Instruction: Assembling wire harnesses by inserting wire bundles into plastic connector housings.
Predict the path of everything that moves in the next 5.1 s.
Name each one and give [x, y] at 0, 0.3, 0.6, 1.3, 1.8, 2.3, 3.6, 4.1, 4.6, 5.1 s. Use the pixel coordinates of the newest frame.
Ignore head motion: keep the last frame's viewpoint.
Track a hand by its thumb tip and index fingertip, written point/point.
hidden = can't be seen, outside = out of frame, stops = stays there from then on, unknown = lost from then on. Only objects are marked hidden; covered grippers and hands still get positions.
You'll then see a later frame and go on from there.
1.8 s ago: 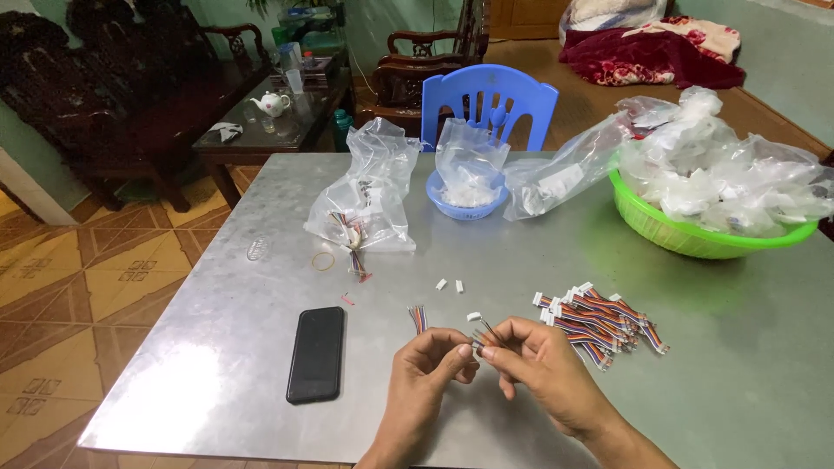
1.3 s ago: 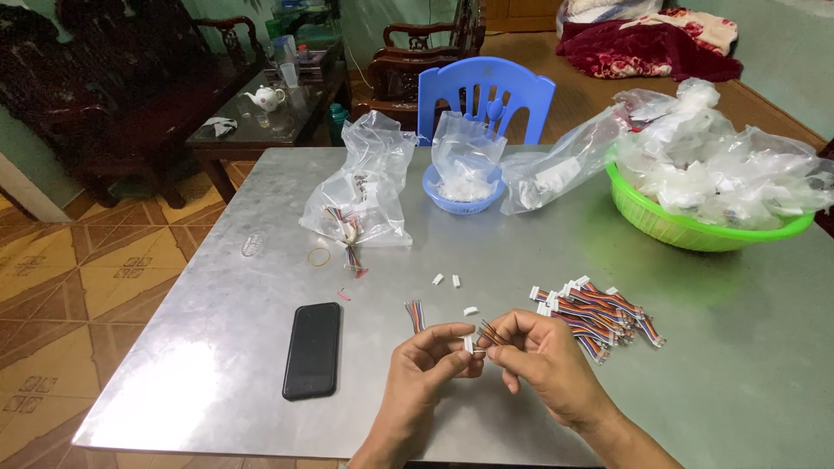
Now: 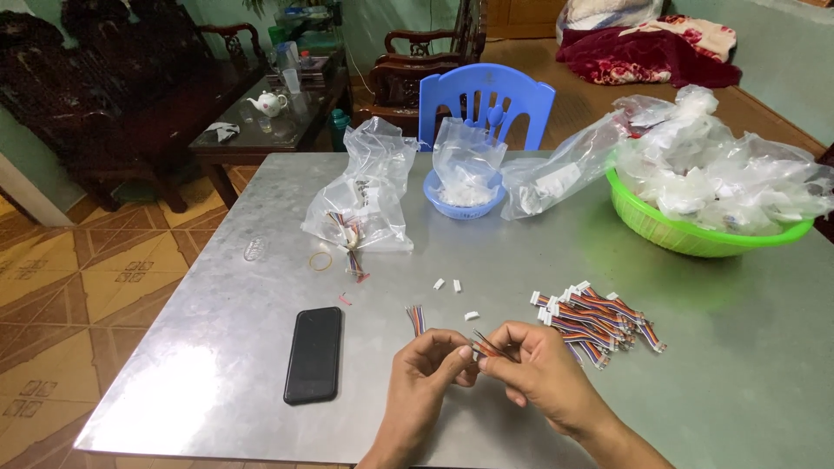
left hand: [471, 349]/[472, 352] [473, 350]/[474, 355] [471, 358]/[475, 337] [471, 355]/[476, 335] [473, 360]/[477, 344] [473, 350]/[475, 354] [472, 358]/[476, 343] [473, 351]/[475, 355] [474, 358]/[477, 337] [473, 356]/[477, 335]
right hand: [479, 360]/[483, 365] [483, 351]/[485, 355] [492, 357]/[499, 365] [489, 357]/[488, 362] [480, 358]/[486, 367] [484, 353]/[484, 354] [481, 358]/[486, 365] [484, 355]/[486, 355] [494, 355]/[509, 363] [487, 352]/[490, 360]

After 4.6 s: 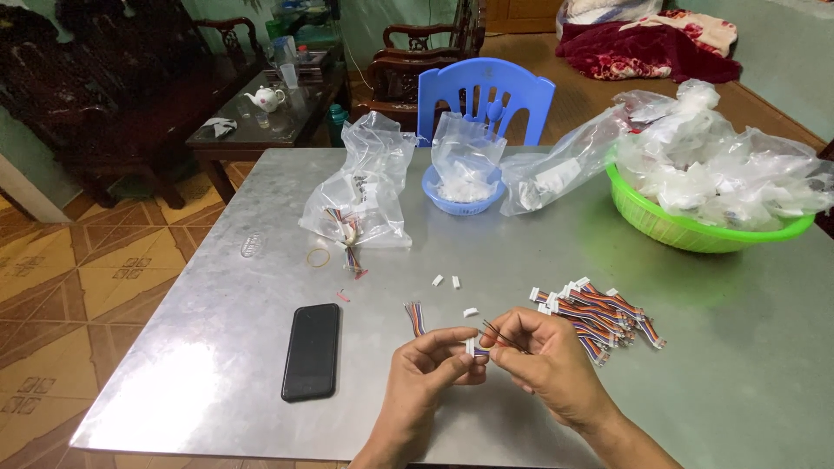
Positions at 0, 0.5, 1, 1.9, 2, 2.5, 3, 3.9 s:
left hand: [473, 355]/[476, 334] [472, 353]/[476, 332] [471, 357]/[476, 339] [475, 350]/[477, 354] [476, 350]/[476, 356] [473, 354]/[476, 336] stops
right hand: [493, 352]/[509, 360] [486, 348]/[490, 357] [483, 354]/[485, 356] [481, 354]/[486, 354] [482, 353]/[487, 354] [493, 350]/[504, 357] [488, 344]/[490, 350] [482, 346]/[483, 356]

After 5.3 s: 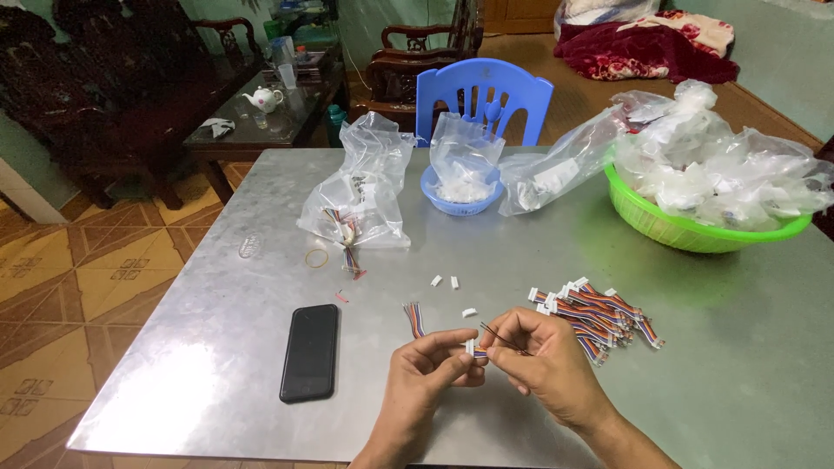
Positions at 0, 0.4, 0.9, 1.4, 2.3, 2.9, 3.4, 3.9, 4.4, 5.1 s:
right hand: [487, 349]/[503, 361] [483, 347]/[484, 356] [483, 346]/[487, 355] [486, 345]/[490, 355] [488, 344]/[492, 357] [481, 348]/[484, 358] [482, 350]/[489, 360] [489, 348]/[501, 362] [487, 349]/[497, 362] [485, 346]/[493, 361]

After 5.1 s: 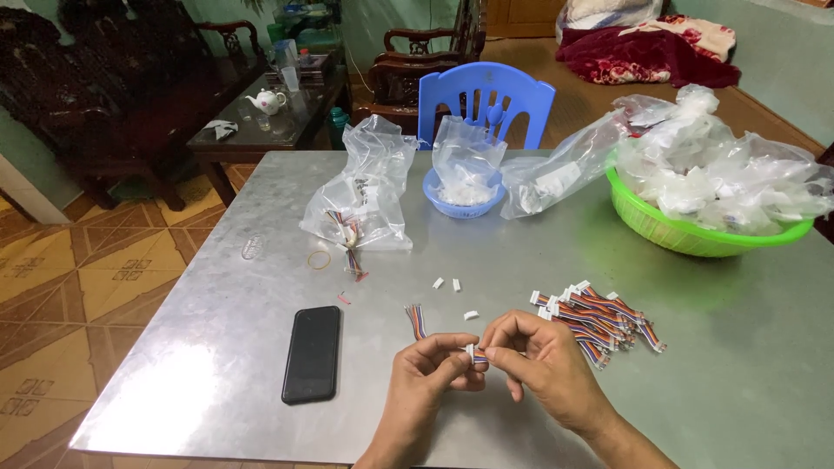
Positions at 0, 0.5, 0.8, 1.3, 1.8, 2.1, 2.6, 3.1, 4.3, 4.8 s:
multicolored wire bundle: [486, 357] [486, 357] [487, 356] [487, 356] [483, 356] [482, 348] [551, 317] hidden hidden hidden
white plastic connector housing: [469, 353] [469, 353] [468, 352] [470, 353] [469, 352] [467, 344] [538, 311] hidden hidden hidden
multicolored wire bundle: [416, 322] [416, 322] [416, 322] [416, 322] [416, 322] [416, 322] [416, 322] [428, 313] [488, 335] [488, 339]
left hand: [469, 354]/[478, 342] [467, 355]/[479, 345] [468, 353]/[477, 344] [469, 353]/[478, 345] [470, 354]/[476, 343] [463, 355]/[461, 333] [437, 354]/[438, 353] [416, 345]/[429, 336] [481, 360]/[478, 370] [486, 368]/[477, 375]
right hand: [487, 349]/[495, 364] [486, 351]/[494, 363] [488, 351]/[498, 363] [485, 352]/[493, 363] [479, 355]/[490, 359] [481, 352]/[489, 361] [525, 318]/[527, 311] [464, 370]/[454, 329] [474, 350]/[476, 363] [473, 349]/[482, 357]

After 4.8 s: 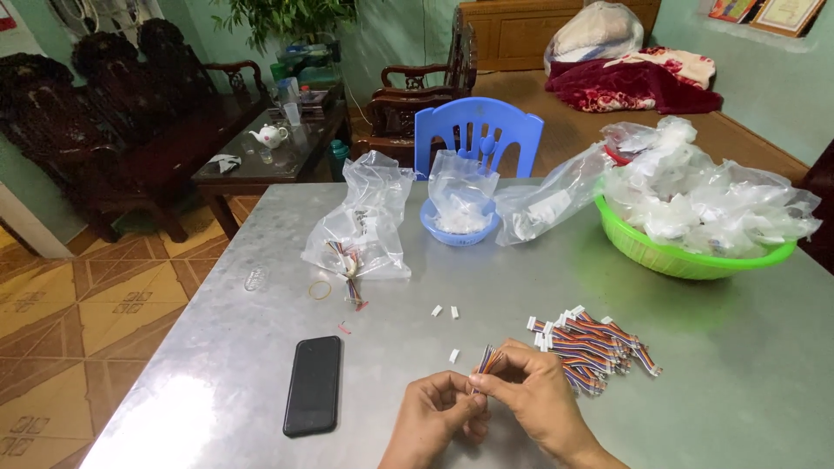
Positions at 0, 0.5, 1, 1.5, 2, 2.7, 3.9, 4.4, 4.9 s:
multicolored wire bundle: [485, 369] [481, 364] [500, 358] [507, 362] [494, 360] [494, 363] [497, 370] stops
white plastic connector housing: [453, 356] [453, 356] [453, 356] [451, 384] [454, 385] [455, 373] [453, 367] [454, 371] [451, 375]
left hand: [485, 398]/[476, 405] [474, 382]/[479, 395] [478, 396]/[468, 355] [460, 398]/[456, 377] [465, 394]/[462, 381] [467, 375]/[466, 369] [459, 374]/[464, 352] [461, 375]/[465, 356] [462, 378]/[464, 359]
right hand: [472, 378]/[481, 386] [475, 372]/[488, 385] [488, 349]/[484, 359] [490, 357]/[486, 351] [478, 368]/[478, 374] [480, 370]/[474, 375] [482, 376]/[475, 382] [481, 377]/[476, 382] [477, 382]/[476, 389]

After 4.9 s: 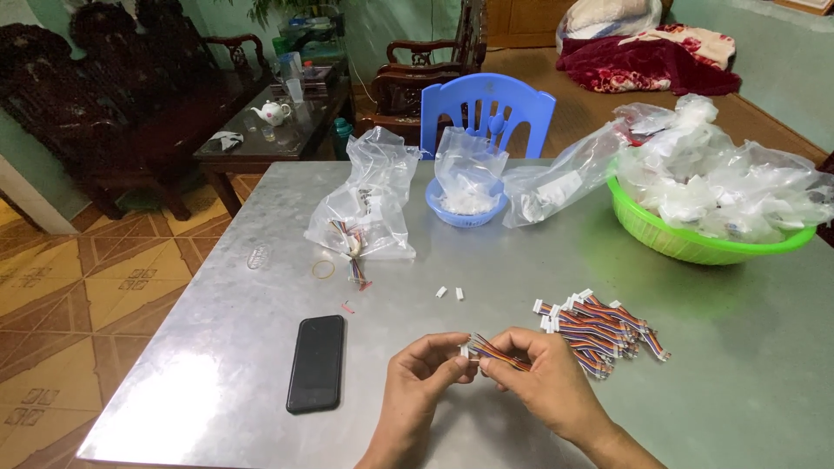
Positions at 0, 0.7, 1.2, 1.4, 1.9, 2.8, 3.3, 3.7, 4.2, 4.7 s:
left hand: [467, 358]/[470, 339] [469, 353]/[470, 355] [470, 360]/[473, 347] [470, 363]/[473, 342] [472, 361]/[475, 341] [473, 356]/[475, 361] [473, 361]/[474, 343] [472, 360]/[475, 342] [471, 360]/[474, 341] [473, 357]/[473, 356]
right hand: [482, 362]/[481, 369] [477, 358]/[480, 370] [486, 357]/[486, 360] [489, 362]/[493, 364] [487, 360]/[489, 367] [474, 366]/[476, 375] [493, 360]/[490, 363] [491, 359]/[499, 367] [486, 355]/[487, 364] [480, 364]/[485, 373]

